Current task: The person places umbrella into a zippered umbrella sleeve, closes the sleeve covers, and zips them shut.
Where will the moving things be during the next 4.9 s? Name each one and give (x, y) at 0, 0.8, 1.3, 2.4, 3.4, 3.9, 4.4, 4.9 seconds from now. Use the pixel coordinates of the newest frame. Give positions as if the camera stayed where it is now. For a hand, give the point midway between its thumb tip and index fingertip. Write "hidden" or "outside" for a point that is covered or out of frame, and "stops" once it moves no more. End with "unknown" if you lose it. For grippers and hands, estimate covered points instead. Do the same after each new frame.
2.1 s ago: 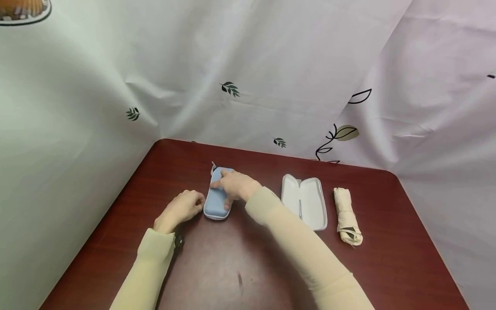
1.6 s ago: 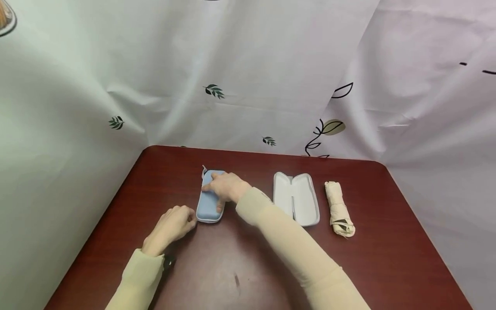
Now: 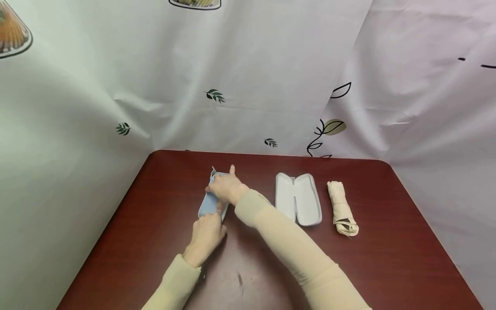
left hand: (214, 232) (208, 224) (208, 221) (209, 220) (205, 220) (205, 217) (203, 216) (201, 221)
right hand: (206, 203) (208, 198) (207, 196) (207, 201) (216, 200) stops

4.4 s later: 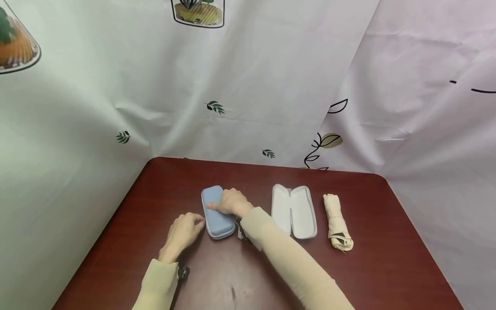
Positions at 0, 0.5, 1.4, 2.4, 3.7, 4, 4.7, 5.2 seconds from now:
left hand: (199, 225) (197, 230) (196, 229) (184, 235) (183, 231) (184, 226) stops

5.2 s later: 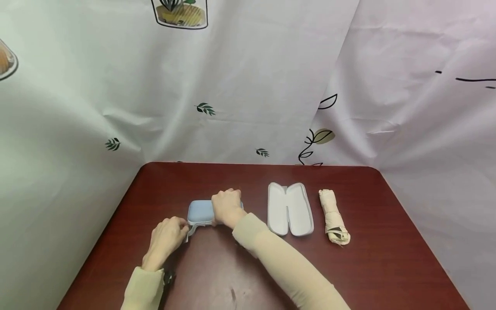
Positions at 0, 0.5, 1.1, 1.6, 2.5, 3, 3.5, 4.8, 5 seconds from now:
left hand: (181, 232) (181, 235) (176, 225) (180, 228) (183, 224) (183, 222) (185, 220) (181, 210) (184, 212)

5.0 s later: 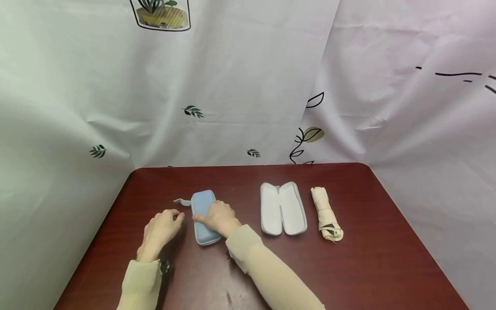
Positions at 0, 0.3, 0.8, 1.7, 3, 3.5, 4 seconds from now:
left hand: (175, 217) (177, 217) (175, 210) (202, 206) (258, 205) stops
right hand: (199, 216) (202, 215) (213, 223) (273, 211) (326, 199) (323, 205) (319, 211)

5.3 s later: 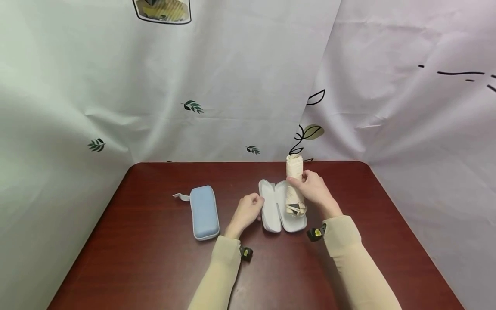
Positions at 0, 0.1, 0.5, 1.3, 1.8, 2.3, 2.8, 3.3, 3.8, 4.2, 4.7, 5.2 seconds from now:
folded cream umbrella: (295, 186) (292, 187) (287, 196) (293, 204) (293, 204) (294, 204) (295, 200) (297, 201) (297, 208) stops
right hand: (292, 181) (289, 182) (283, 189) (288, 200) (290, 199) (291, 200) (292, 195) (294, 197) (296, 204) stops

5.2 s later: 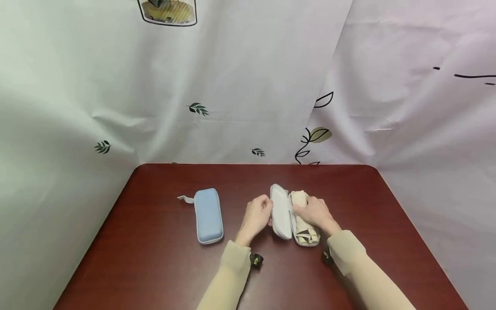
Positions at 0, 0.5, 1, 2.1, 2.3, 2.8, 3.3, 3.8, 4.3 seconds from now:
right hand: (298, 208) (295, 209) (296, 197) (289, 202) (289, 201) (294, 202) (304, 218) (303, 217) (311, 215)

